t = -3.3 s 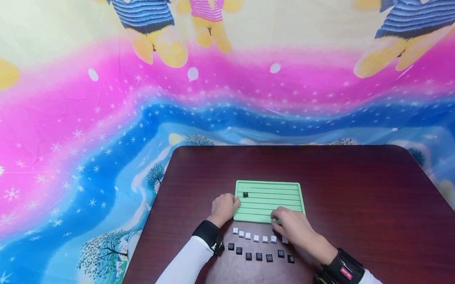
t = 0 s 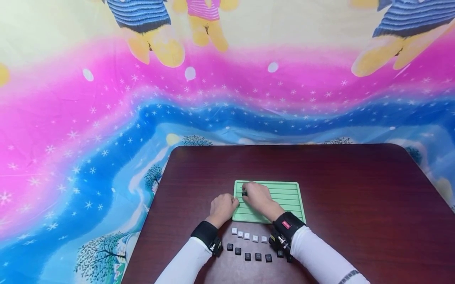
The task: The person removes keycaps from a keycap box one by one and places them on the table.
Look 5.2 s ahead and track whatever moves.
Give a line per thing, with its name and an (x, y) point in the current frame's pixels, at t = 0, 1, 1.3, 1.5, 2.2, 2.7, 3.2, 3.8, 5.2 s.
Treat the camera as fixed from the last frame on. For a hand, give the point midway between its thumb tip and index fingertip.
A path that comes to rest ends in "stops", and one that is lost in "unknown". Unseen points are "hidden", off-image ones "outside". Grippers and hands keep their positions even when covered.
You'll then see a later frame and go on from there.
black keycap: (244, 193) (248, 194) (251, 195) (253, 197) (259, 201) (263, 202) (268, 206) (276, 212) (298, 243)
right hand: (247, 195) (252, 198) (256, 200) (257, 200) (261, 204) (265, 204) (271, 207) (280, 214) (303, 248)

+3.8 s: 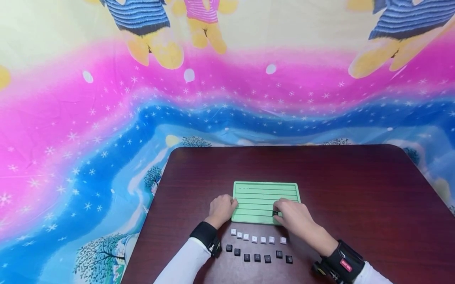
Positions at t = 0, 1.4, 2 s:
black keycap: (275, 213) (297, 244) (300, 254)
right hand: (279, 214) (302, 248) (306, 258)

